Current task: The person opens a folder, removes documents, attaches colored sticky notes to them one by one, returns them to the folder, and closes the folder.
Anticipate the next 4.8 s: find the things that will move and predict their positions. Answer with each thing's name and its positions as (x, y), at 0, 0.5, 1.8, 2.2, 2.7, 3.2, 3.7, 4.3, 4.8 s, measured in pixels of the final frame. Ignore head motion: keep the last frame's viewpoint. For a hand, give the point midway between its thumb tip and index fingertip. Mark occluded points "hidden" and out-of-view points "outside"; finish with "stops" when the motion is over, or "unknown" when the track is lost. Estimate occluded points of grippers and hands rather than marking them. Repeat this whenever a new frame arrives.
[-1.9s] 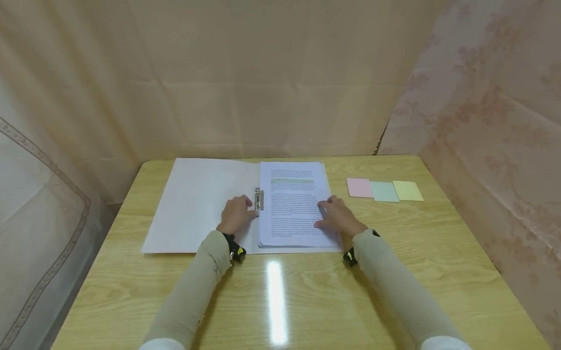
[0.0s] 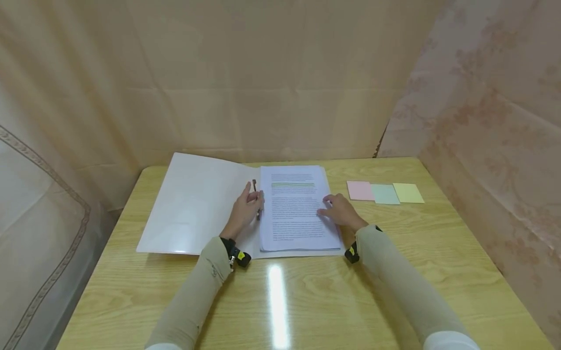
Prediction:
left hand: (257, 189) (260, 203) (265, 217) (268, 219) (269, 223) (273, 223) (266, 216) (235, 208) (211, 207)
right hand: (322, 206) (321, 208) (325, 204) (328, 203) (329, 204) (332, 206) stops

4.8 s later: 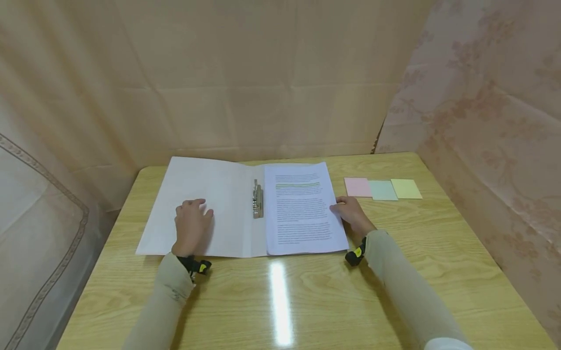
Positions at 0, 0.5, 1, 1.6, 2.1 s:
left hand: (208, 206) (188, 208) (172, 210) stops

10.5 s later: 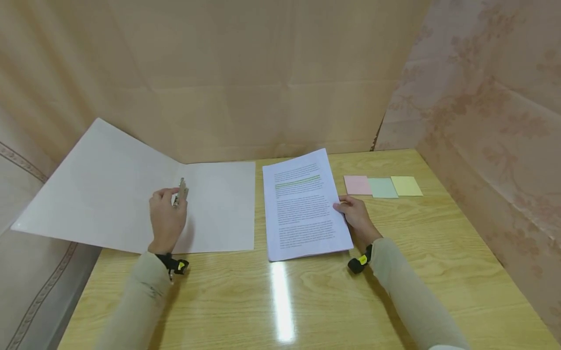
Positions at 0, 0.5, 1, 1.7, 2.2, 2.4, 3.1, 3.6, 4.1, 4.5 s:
stack of printed documents: (302, 206) (301, 206) (299, 209) (297, 209) (297, 210) (297, 211) (296, 210) (294, 212) (294, 216) (295, 218)
left hand: (181, 194) (202, 199) (213, 200) (233, 201) (243, 203) (246, 204) (251, 206) (258, 209) (260, 216) (261, 221)
right hand: (335, 202) (335, 203) (332, 205) (330, 205) (330, 206) (330, 206) (329, 206) (327, 208) (325, 210) (326, 212)

